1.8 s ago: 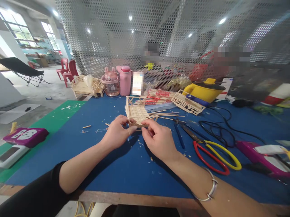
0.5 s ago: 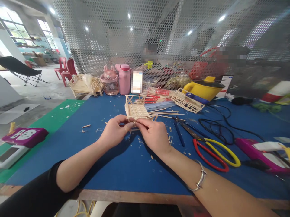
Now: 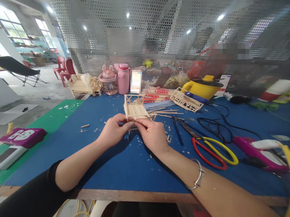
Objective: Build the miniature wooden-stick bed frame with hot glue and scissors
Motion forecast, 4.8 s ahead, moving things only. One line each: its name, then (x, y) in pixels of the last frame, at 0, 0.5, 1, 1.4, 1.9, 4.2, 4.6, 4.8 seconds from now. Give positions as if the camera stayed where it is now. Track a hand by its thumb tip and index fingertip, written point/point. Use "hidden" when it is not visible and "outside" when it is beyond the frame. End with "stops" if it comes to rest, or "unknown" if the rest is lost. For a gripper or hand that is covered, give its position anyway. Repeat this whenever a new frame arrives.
blue hot glue gun: (196, 97) (196, 97) (196, 97) (196, 97) (196, 97) (209, 84) (179, 135) (169, 129)
left hand: (133, 122)/(134, 122) (132, 121)/(134, 122) (132, 121)/(134, 122) (134, 122)/(134, 122) (134, 121)/(133, 124) (130, 126)/(136, 119) stops
right hand: (136, 122)/(132, 121) (136, 122)/(132, 121) (136, 122)/(132, 120) (137, 122)/(134, 123) (151, 116)/(147, 114) (204, 90)/(209, 97) (169, 141)/(164, 129) (166, 136)/(161, 124)

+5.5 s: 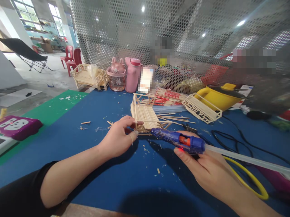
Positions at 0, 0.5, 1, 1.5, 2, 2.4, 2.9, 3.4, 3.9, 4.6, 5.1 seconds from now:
blue hot glue gun: (181, 140) (190, 141) (182, 135) (180, 135) (198, 143) (265, 105) (210, 102) (210, 102) (221, 106) stops
short wooden stick piece: hidden hidden hidden hidden hidden hidden hidden hidden (182, 155) (186, 158) (194, 165)
left hand: (137, 131)/(143, 127) (136, 132)/(143, 128) (136, 132)/(139, 114) (137, 132)/(139, 114) (137, 132)/(139, 115) (139, 131)/(139, 116) (141, 130)/(139, 118) (141, 130)/(139, 118) (131, 134)/(131, 126) (189, 159)/(184, 162) (195, 166)/(192, 163)
right hand: (177, 147)/(172, 134) (181, 147)/(176, 134) (176, 143)/(168, 129) (174, 143)/(168, 129) (186, 150)/(181, 134) (250, 112)/(242, 110) (212, 105)/(216, 103) (212, 106)/(215, 99) (185, 151)/(177, 153) (189, 161)/(181, 156) (201, 170)/(195, 164)

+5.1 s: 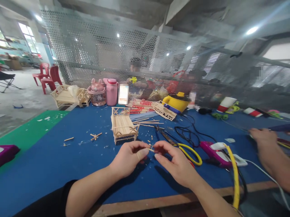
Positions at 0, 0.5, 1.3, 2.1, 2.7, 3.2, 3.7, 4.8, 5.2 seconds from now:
scissors with red and yellow handles: (180, 148) (180, 148) (185, 153) (169, 169) (172, 173) (172, 174) (174, 161) (167, 156) (162, 165)
short wooden stick piece: (151, 150) (145, 150) (148, 146) (152, 151) (155, 153) (154, 156) (154, 150) (150, 145) (147, 144)
left hand: (150, 150)/(151, 150) (144, 151)/(145, 151) (154, 145)/(148, 148) (156, 151)/(155, 155) (156, 156)/(158, 158) (157, 158)/(159, 159) (157, 152)/(156, 146) (150, 146)/(151, 147) (149, 145)/(151, 146)
right hand: (155, 152)/(153, 150) (147, 150)/(147, 154) (188, 157)/(182, 144) (158, 177)/(158, 158) (160, 179)/(160, 166) (161, 184)/(161, 165) (163, 160)/(161, 154) (151, 157)/(156, 141) (147, 171)/(152, 151)

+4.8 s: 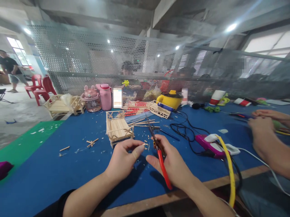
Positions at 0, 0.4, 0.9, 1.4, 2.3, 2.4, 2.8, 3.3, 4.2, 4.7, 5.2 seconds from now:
scissors with red and yellow handles: (160, 153) (157, 162) (157, 162) (158, 164) (163, 157) (164, 157) (165, 153) (164, 148) (155, 162) (154, 163) (159, 166)
short wooden stick piece: (144, 145) (141, 144) (143, 146) (145, 148) (143, 144) (143, 144) (143, 144) (146, 149) (141, 144) (142, 147) (144, 151)
left hand: (144, 145)/(145, 146) (143, 145)/(144, 145) (144, 147)/(147, 146) (146, 150)/(149, 148) (146, 144)/(147, 141) (145, 143)/(146, 142) (146, 144)/(143, 145) (148, 152)/(148, 147) (142, 145)/(148, 148) (142, 149)/(150, 151) (143, 152)/(152, 156)
right hand: (146, 156)/(150, 140) (143, 170)/(147, 150) (143, 172)/(147, 149) (148, 181)/(147, 150) (150, 156)/(153, 148) (151, 157)/(153, 147) (155, 148)/(153, 146) (148, 148)/(149, 140) (142, 171)/(145, 148) (141, 176)/(145, 149) (147, 187)/(147, 155)

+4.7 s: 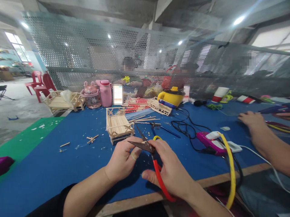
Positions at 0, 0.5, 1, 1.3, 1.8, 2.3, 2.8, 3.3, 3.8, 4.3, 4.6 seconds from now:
scissors with red and yellow handles: (155, 160) (159, 163) (160, 162) (184, 157) (171, 144) stops
short wooden stick piece: (142, 144) (144, 147) (145, 145) (150, 154) (130, 156) (116, 139) (115, 129) stops
left hand: (143, 146)/(151, 148) (144, 149)/(153, 153) (145, 145)/(148, 151) (151, 155)/(150, 164) (131, 158)/(126, 171) (111, 137)/(111, 144) (104, 128)/(103, 124) (110, 133)/(106, 125) (111, 129)/(106, 124) stops
right hand: (141, 173)/(145, 146) (147, 183)/(147, 152) (148, 160)/(148, 153) (177, 153)/(178, 148) (138, 152)/(132, 153) (119, 135)/(119, 138) (116, 129)/(118, 130) (115, 129)/(117, 131) (115, 129)/(117, 131) (118, 130)/(118, 131) (117, 129)/(121, 133)

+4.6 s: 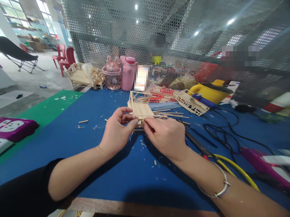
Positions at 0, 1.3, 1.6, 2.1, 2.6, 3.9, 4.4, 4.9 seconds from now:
left hand: (138, 120)/(133, 111) (141, 123)/(132, 105) (140, 123)/(132, 104) (141, 125)/(133, 104) (133, 118)/(126, 102) (139, 122)/(129, 104) (140, 124)/(129, 103) (140, 121)/(131, 102)
right hand: (145, 121)/(147, 126) (145, 121)/(148, 128) (146, 122)/(148, 128) (164, 127)/(157, 127) (189, 150)/(190, 164) (145, 138)/(143, 120) (144, 126)/(140, 123) (143, 125)/(139, 125)

